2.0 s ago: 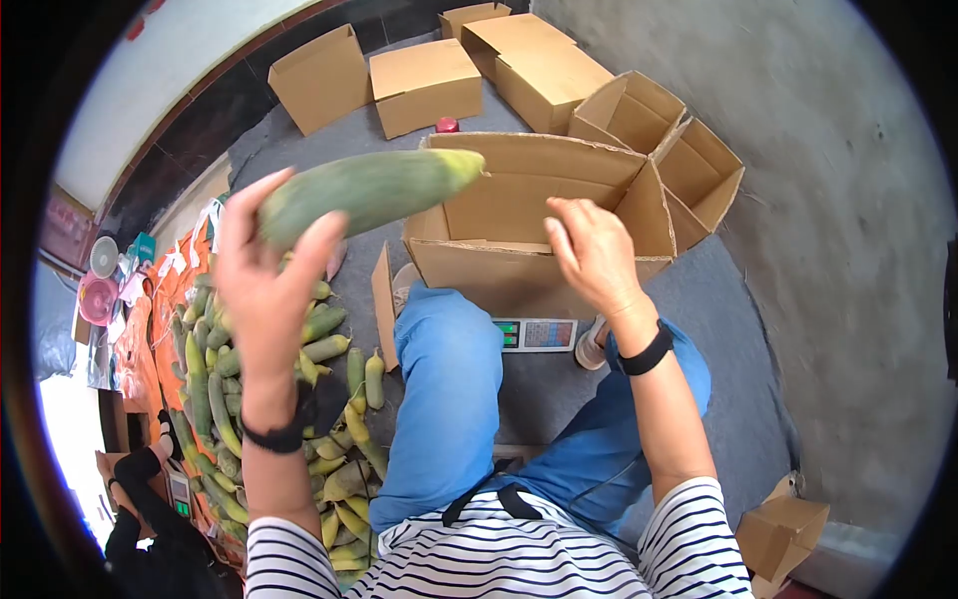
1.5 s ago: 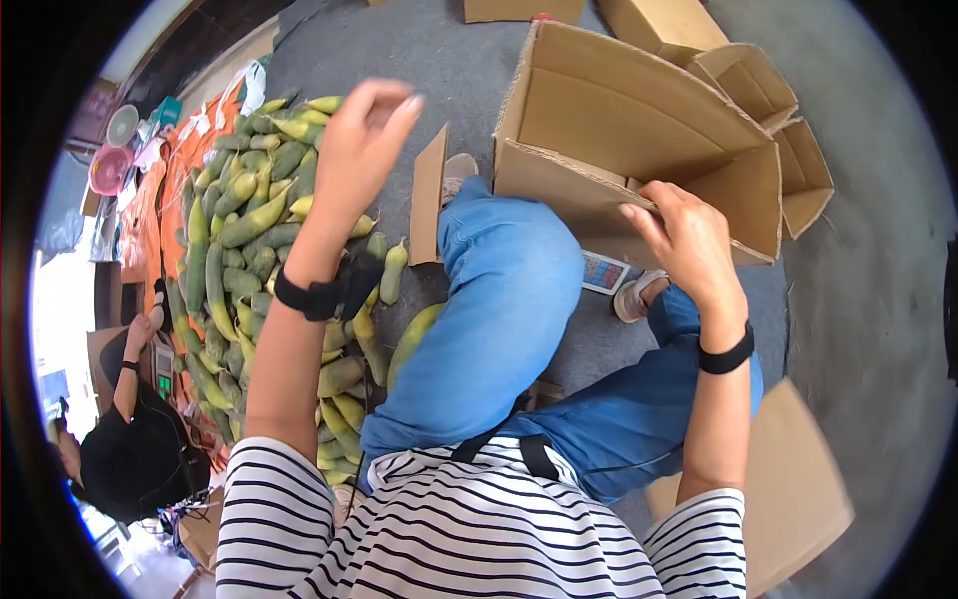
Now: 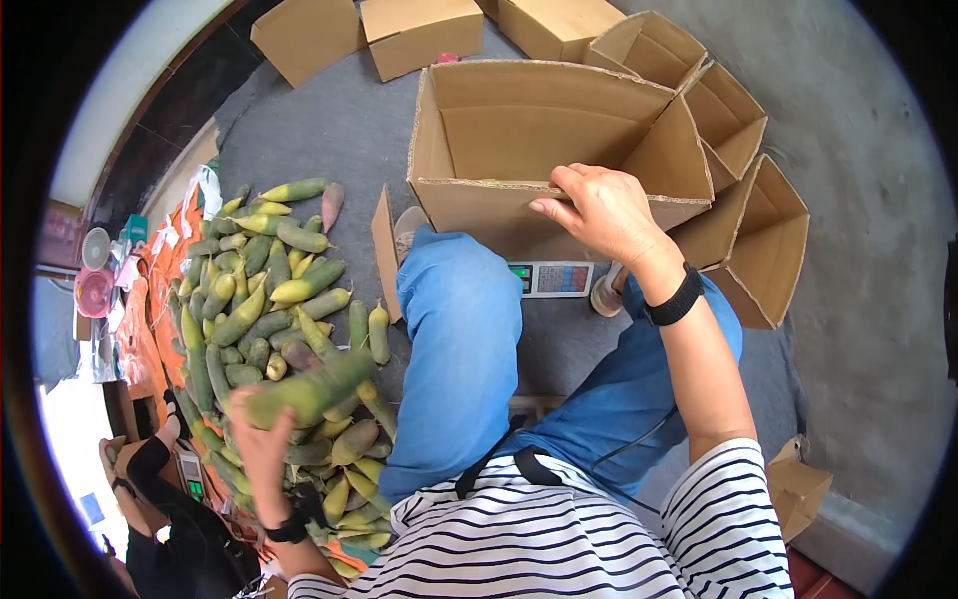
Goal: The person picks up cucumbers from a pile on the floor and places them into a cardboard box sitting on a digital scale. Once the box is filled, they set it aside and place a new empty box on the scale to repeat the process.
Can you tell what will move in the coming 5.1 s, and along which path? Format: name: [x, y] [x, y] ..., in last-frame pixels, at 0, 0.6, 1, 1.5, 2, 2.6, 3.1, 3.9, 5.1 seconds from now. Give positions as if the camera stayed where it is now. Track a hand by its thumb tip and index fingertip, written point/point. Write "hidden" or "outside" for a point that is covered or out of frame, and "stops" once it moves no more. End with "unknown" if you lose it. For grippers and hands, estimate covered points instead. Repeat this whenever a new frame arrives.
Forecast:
curved yellow-green cucumber: [310, 392] [522, 125] hidden hidden hidden hidden hidden hidden hidden
long dark green cucumber: hidden hidden [401, 338] [435, 380] [442, 369] [208, 302] [547, 174] stops
left hand: [282, 413]/[255, 391] [516, 102]/[483, 84] [371, 171]/[371, 167] [428, 391]/[413, 382] [442, 370]/[425, 358] [173, 352]/[144, 291] [536, 180]/[528, 148] [497, 354]/[502, 283] [454, 344]/[451, 286]
right hand: [539, 204]/[569, 194] [543, 208]/[570, 197] [541, 208]/[568, 197] [532, 204]/[560, 192] [532, 202]/[557, 187] [537, 209]/[569, 198] [542, 213]/[567, 199] [747, 309]/[769, 291] [662, 194]/[655, 164]

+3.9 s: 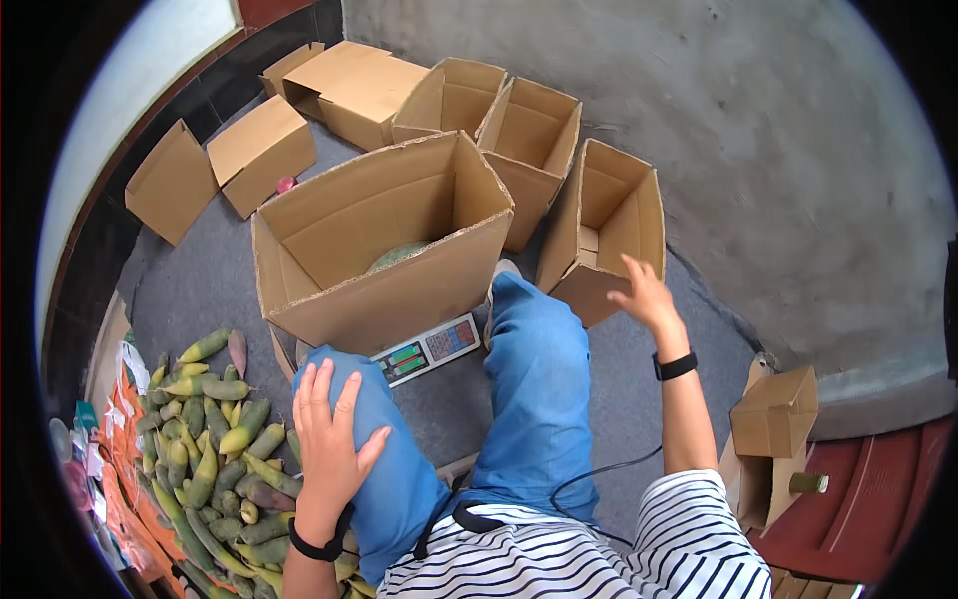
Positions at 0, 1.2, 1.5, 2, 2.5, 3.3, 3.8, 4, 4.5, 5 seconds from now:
short pale yellow-green cucumber: [248, 510] [248, 510] [248, 510] [246, 508] [224, 500] hidden hidden hidden hidden hidden
purplish cucumber: [266, 494] [266, 494] [266, 494] [266, 494] [266, 494] [266, 494] [270, 492] [278, 499] [206, 384] hidden
left hand: [382, 434]/[354, 378] [335, 438]/[316, 395] [274, 478]/[267, 473] [254, 513]/[248, 509] [223, 516]/[221, 511] [273, 456]/[261, 447] [281, 489]/[258, 486] [293, 502]/[267, 492] [210, 417]/[177, 403] [253, 437]/[248, 439]
right hand: [612, 289]/[627, 262] [427, 254]/[417, 231] [351, 291]/[361, 261] [359, 305]/[358, 270] [368, 306]/[359, 270] [377, 312]/[365, 280] [373, 306]/[366, 277] [379, 304]/[378, 277] [384, 309]/[385, 286] [383, 306]/[379, 280]

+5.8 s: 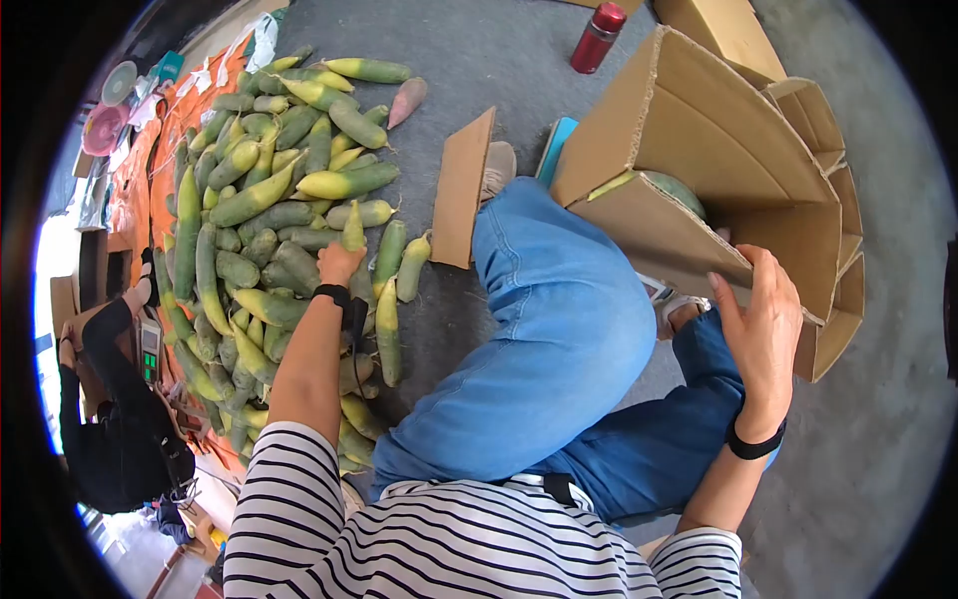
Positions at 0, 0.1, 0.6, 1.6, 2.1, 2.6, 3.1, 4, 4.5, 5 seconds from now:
tapered yellow-green cucumber: [356, 252] [370, 241] [350, 260] [684, 195] [684, 195] [684, 195] hidden hidden hidden hidden
slender yellow-green cucumber: [388, 331] [388, 331] [388, 331] [388, 331] [394, 340] [367, 259] [717, 224] hidden hidden hidden
dark green cucumber with yellow end: [299, 270] [299, 270] [299, 270] [299, 270] [299, 270] [299, 270] [299, 270] [311, 279] [368, 293] [859, 110]
left hand: [363, 253]/[335, 244] [375, 257]/[350, 243] [361, 267]/[335, 241] [390, 321]/[377, 316] [401, 336]/[383, 313] [329, 304]/[281, 248] [466, 243]/[459, 219] [318, 260]/[292, 273] [378, 285]/[350, 275] [865, 256]/[916, 176]
right hand: [723, 278]/[747, 252] [724, 279]/[748, 253] [717, 294]/[750, 283] [719, 287]/[745, 265] [716, 280]/[746, 264] [717, 290]/[751, 278] [720, 292]/[751, 278] [721, 272]/[751, 264] [719, 283]/[747, 274] [720, 288]/[750, 286]

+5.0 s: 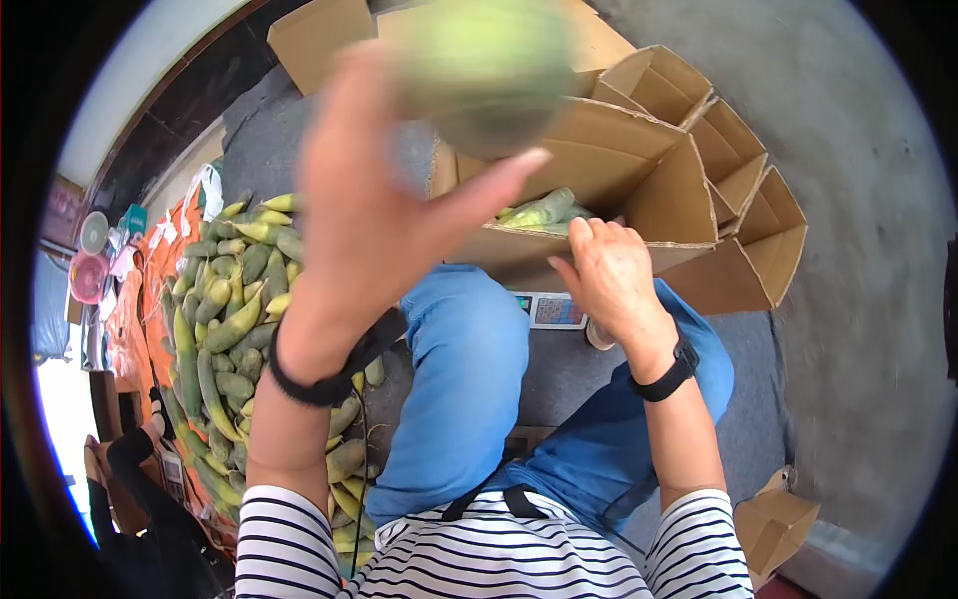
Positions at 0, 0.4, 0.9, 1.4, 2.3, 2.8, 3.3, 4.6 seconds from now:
dark green cucumber with yellow end: [482, 67] [654, 218] [654, 218] [654, 218] hidden hidden hidden hidden
large green cucumber with yellow tip: hidden hidden hidden hidden hidden [291, 396] [310, 387] [471, 149]
left hand: [478, 158]/[450, 82] [512, 380]/[510, 308] [488, 394]/[489, 313] unknown
right hand: [562, 261]/[583, 245] [563, 261]/[581, 244] [568, 255]/[586, 238] [586, 246]/[603, 232] [593, 252]/[608, 227] [589, 251]/[595, 219] [577, 244]/[587, 218] [581, 253]/[598, 235]

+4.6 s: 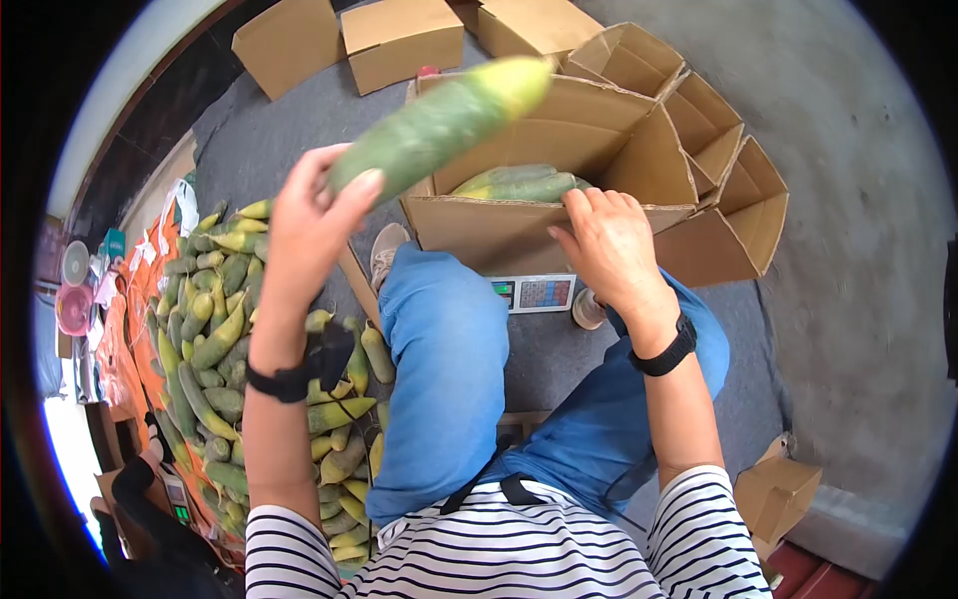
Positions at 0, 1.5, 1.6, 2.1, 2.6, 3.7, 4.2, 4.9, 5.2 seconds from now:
open cardboard box: [542, 177] [542, 177] [542, 177] [542, 177] [542, 177] [524, 173] [628, 242] [726, 491] [734, 488]
large green cucumber with yellow tip: [437, 130] hidden hidden hidden hidden [592, 191] [706, 281] hidden hidden
left hand: [370, 190]/[357, 164] [448, 392]/[438, 329] [444, 390]/[433, 329] [436, 384]/[428, 327] [431, 380]/[421, 320] [409, 159]/[400, 177] [564, 194]/[549, 207] [624, 322]/[607, 312] [485, 342]/[487, 303]
right hand: [560, 231]/[577, 212] [696, 337]/[700, 319] [695, 338]/[699, 319] [666, 334]/[674, 315] outside [667, 156]/[665, 153] [751, 303]/[744, 313] [730, 554]/[731, 563] [796, 395]/[803, 388]

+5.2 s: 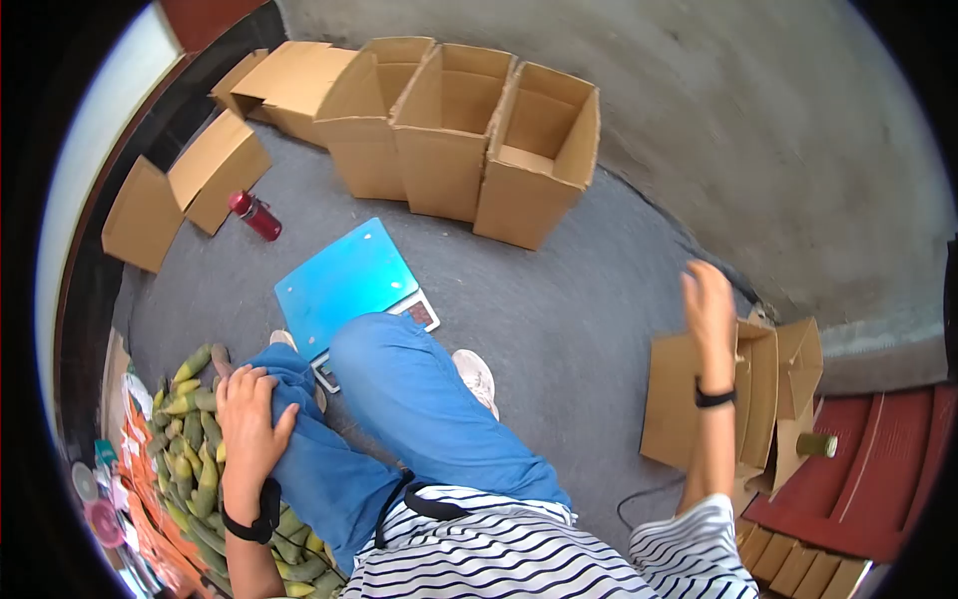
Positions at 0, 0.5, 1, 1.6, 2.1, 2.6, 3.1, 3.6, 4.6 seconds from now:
open cardboard box: [537, 154] [538, 165] [546, 293] [525, 258] [325, 221] [279, 265] stops
plump green cucumber with yellow end: hidden hidden hidden hidden [271, 506] [271, 506] [271, 506] [278, 500] [179, 475]
left hand: [287, 410]/[269, 383] [275, 428]/[254, 402] [273, 426]/[252, 403] [243, 477]/[230, 465] [303, 500]/[289, 495] [315, 515]/[302, 512] [316, 512]/[306, 509] [302, 484]/[298, 478] [183, 505]/[161, 497]
right hand: [689, 284]/[694, 271] [535, 220]/[547, 217] [550, 378]/[551, 334] [549, 301]/[559, 294] [318, 284]/[323, 271] [242, 316]/[236, 296] unknown

